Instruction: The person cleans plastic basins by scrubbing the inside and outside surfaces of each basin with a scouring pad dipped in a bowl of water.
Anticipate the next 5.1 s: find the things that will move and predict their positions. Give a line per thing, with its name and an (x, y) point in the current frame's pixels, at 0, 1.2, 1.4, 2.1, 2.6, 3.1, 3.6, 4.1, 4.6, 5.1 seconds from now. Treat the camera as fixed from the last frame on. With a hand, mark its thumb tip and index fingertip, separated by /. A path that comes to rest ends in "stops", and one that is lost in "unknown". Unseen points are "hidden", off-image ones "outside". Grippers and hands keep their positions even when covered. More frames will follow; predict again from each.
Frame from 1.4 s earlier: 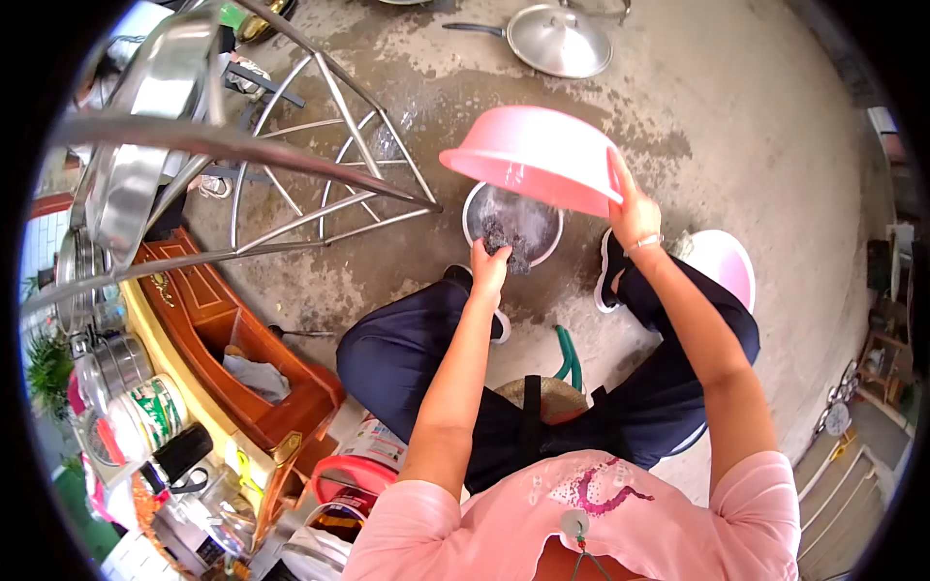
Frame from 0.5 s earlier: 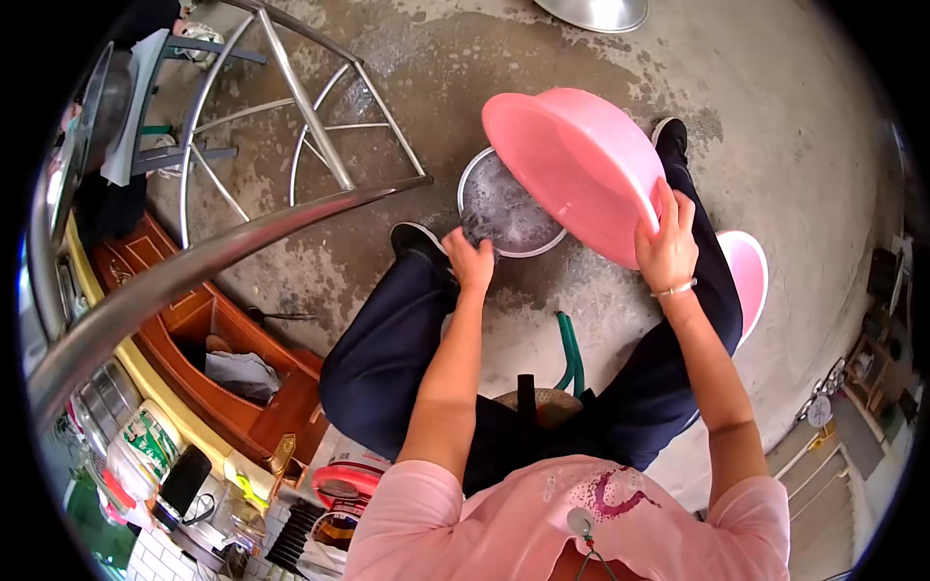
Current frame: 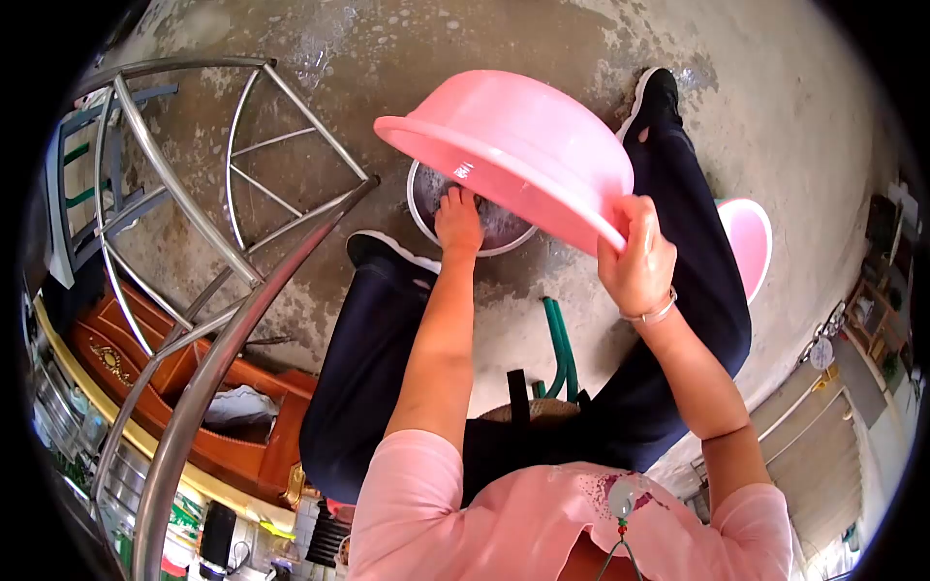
small pink plastic basin: (511, 157) (517, 184) (516, 187) (503, 180) (522, 189) (497, 201) (520, 190) (505, 184) (505, 198) (497, 207)
steel wool scouring pad: (465, 195) (545, 113) (570, 217) (620, 169) (433, 95) (588, 212) (504, 122) (466, 181) (569, 220) (588, 256)
left hand: (472, 208)/(468, 192) (565, 130)/(560, 114) (569, 240)/(583, 226) (621, 207)/(621, 173) (448, 97)/(427, 84) (577, 233)/(591, 205) (503, 144)/(488, 127) (488, 209)/(490, 190) (562, 232)/(577, 206) (583, 248)/(593, 230)
right hand: (609, 225)/(620, 197) (607, 219)/(619, 200) (613, 213)/(623, 195) (598, 210)/(610, 196) (601, 219)/(614, 179) (607, 207)/(601, 188) (602, 208)/(597, 188) (600, 211)/(596, 191) (603, 192)/(593, 191) (618, 161)/(582, 184)

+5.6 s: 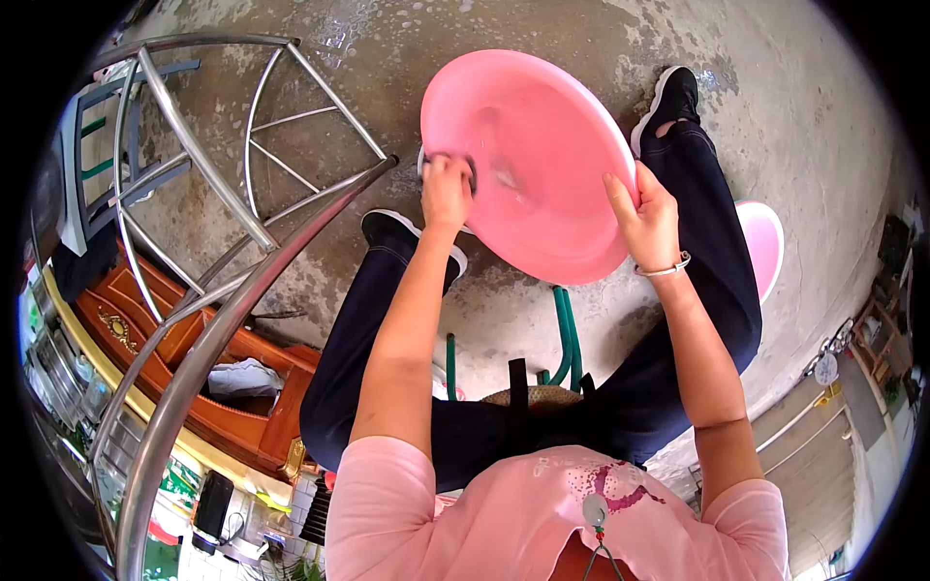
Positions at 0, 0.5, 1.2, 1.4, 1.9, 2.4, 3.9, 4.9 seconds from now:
small pink plastic basin: (530, 166) (533, 176) (535, 187) (529, 191) (561, 203) (569, 268) (615, 148) (599, 164)
steel wool scouring pad: (456, 170) (600, 162) (610, 220) (584, 149) (493, 234) hidden (480, 186) (545, 128)
left hand: (470, 191)/(474, 192) (611, 215)/(614, 193) (612, 227)/(610, 214) (568, 97)/(572, 95) (482, 216)/(502, 209) (348, 251)/(385, 206) (504, 199)/(499, 176) (580, 156)/(570, 128)
right hand: (606, 174)/(619, 183) (613, 169)/(619, 182) (614, 172)/(625, 191) (611, 165)/(618, 174) (636, 255)/(662, 274) (670, 397)/(676, 399) (731, 158)/(714, 161) (703, 160)/(691, 176)

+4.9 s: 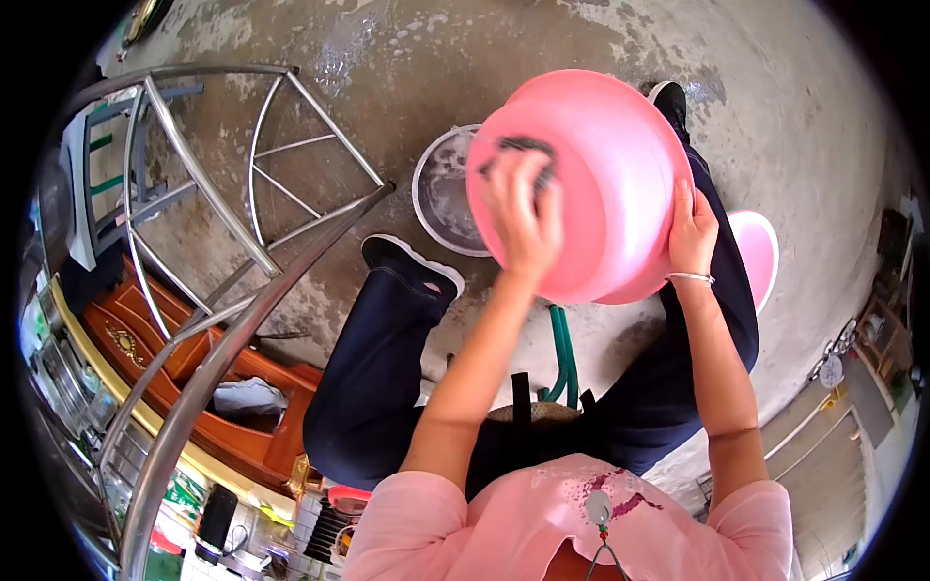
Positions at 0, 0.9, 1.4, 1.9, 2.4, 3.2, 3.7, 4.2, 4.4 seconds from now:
small pink plastic basin: (581, 186) (572, 190) (579, 195) (569, 206) (682, 229) (623, 137) (593, 132) (772, 81) (773, 136)
steel wool scouring pad: (523, 157) (505, 122) (484, 135) (463, 91) (489, 173) (520, 289) (509, 266) (497, 244) (514, 250)
left hand: (558, 182)/(548, 155) (537, 163)/(530, 134) (495, 131)/(487, 112) (464, 93)/(453, 88) (395, 180)/(407, 166) (512, 217)/(534, 218) (458, 260)/(450, 235) (502, 248)/(489, 224) (517, 245)/(507, 224)
right hand: (683, 175)/(673, 191) (666, 178)/(659, 199) (662, 178)/(658, 204) (663, 205)/(656, 222) (721, 209)/(703, 217) (629, 250)/(644, 237) (608, 283)/(608, 281) (773, 132)/(778, 118) (758, 156)/(761, 148)

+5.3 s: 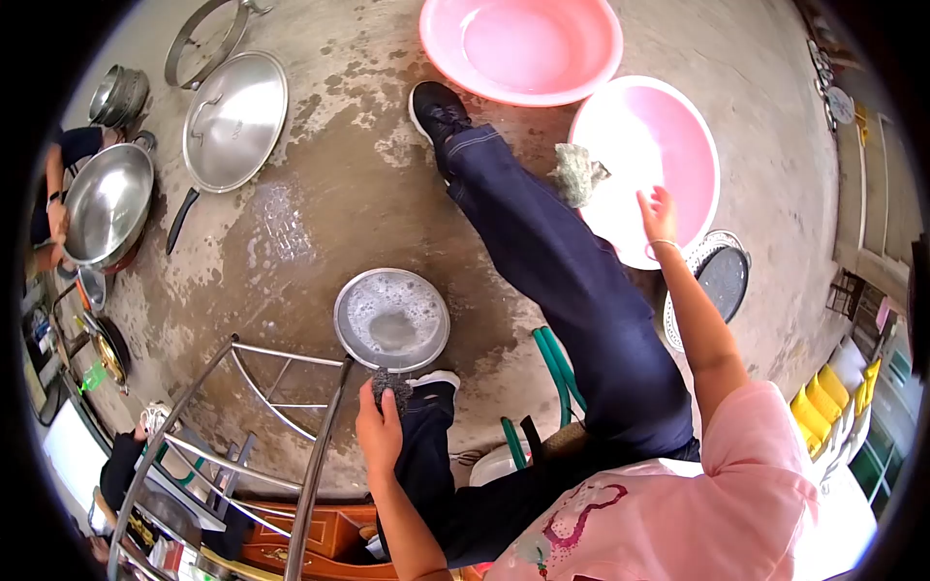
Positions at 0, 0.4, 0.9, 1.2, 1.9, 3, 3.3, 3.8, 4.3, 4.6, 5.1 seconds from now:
steel wool scouring pad: (388, 389) (388, 388) (388, 442) (396, 480) (393, 479) (365, 503) (364, 504) (381, 477) (412, 449) (397, 448) (402, 460)
grey-green cloth: (575, 173) (597, 172) (790, 259) (752, 310) (407, 456) (296, 452) (291, 439) stops
large light pink plastic basin: (645, 167) (645, 167) (645, 167) (645, 167) (645, 167) (645, 167) (645, 167) (645, 167) (628, 158) stops
left hand: (387, 387)/(376, 373) (383, 387)/(372, 374) (378, 439)/(372, 422) (378, 486)/(370, 461) (398, 488)/(385, 475) (370, 510)/(363, 502) (368, 509)/(361, 503) (386, 483)/(372, 471) (403, 445)/(387, 432) (387, 448)/(372, 438) (392, 460)/(378, 450)
right hand: (635, 190)/(653, 182) (602, 171)/(605, 158) (841, 258)/(826, 232) (838, 332)/(811, 289) outside/(359, 539) (275, 536)/(298, 516) (273, 505)/(284, 492) (684, 219)/(674, 219) (650, 240)/(643, 244) stops

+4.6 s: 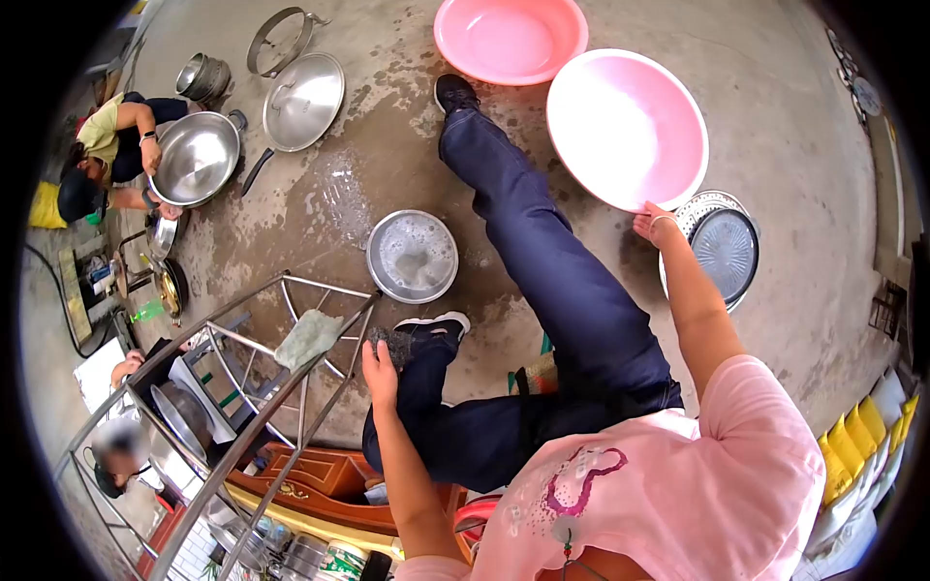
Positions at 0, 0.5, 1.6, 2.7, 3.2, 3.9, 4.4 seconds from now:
steel wool scouring pad: (389, 346) (390, 354) (375, 347) (364, 341) (377, 326) (383, 345) (382, 351)
large light pink plastic basin: (628, 129) (626, 131) (739, 110) (537, 22) (660, 141) (608, 156) (600, 154)
teal plastic basin: hidden hidden (681, 106) hidden (602, 181) hidden hidden
left hand: (379, 338)/(372, 335) (379, 347)/(374, 345) (367, 339)/(367, 334) (354, 337)/(347, 327) (369, 326)/(362, 318) (370, 336)/(374, 334) (368, 339)/(370, 337)
right hand: (645, 197)/(639, 204) (636, 190)/(638, 205) (700, 194)/(672, 185) (659, 100)/(662, 108) (677, 198)/(674, 200) (638, 220)/(642, 224) (632, 218)/(633, 230)

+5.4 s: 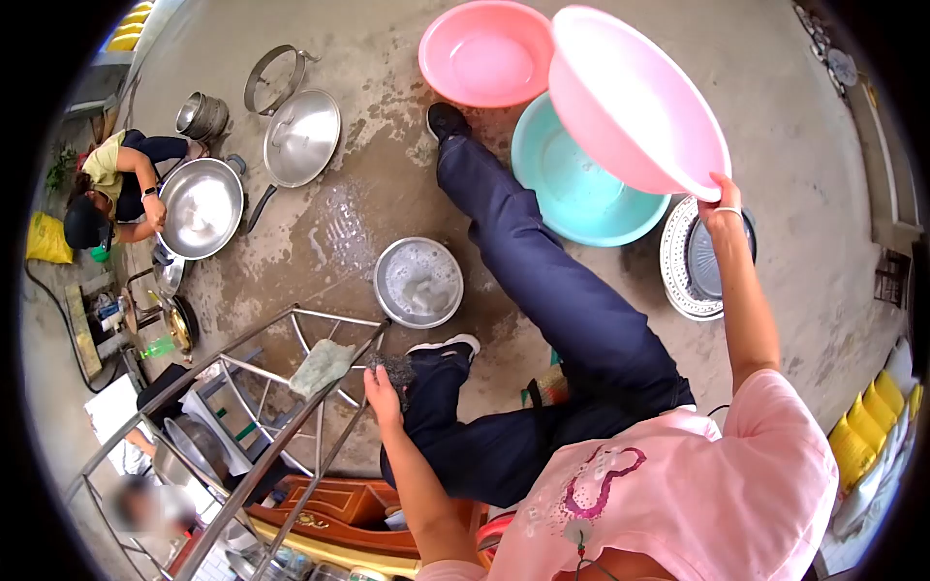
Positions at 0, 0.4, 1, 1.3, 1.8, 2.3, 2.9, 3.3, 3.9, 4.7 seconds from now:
steel wool scouring pad: (392, 370) (393, 361) (383, 347) (385, 354) (404, 290) (410, 293) (414, 247) (427, 245) stops
large light pink plastic basin: (638, 105) (634, 45) (369, 144) (335, 210) (350, 254) (349, 247) (354, 247) (355, 253) (355, 275) (368, 278)
left hand: (380, 360)/(386, 360) (380, 353)/(380, 348) (372, 357)/(373, 350) (375, 358)/(371, 353) (409, 289)/(397, 284) (409, 288)/(404, 287) (413, 263)/(405, 250) (445, 250)/(439, 236) (447, 240)/(424, 228) (441, 247)/(426, 233)
right hand: (709, 163)/(704, 161) (695, 148)/(699, 149) (562, 149)/(548, 123) (391, 164)/(394, 146) (376, 229)/(378, 219) (376, 227)/(374, 224) (381, 234)/(378, 229) (382, 235)/(377, 231) (384, 256)/(379, 253) (388, 246)/(386, 241)

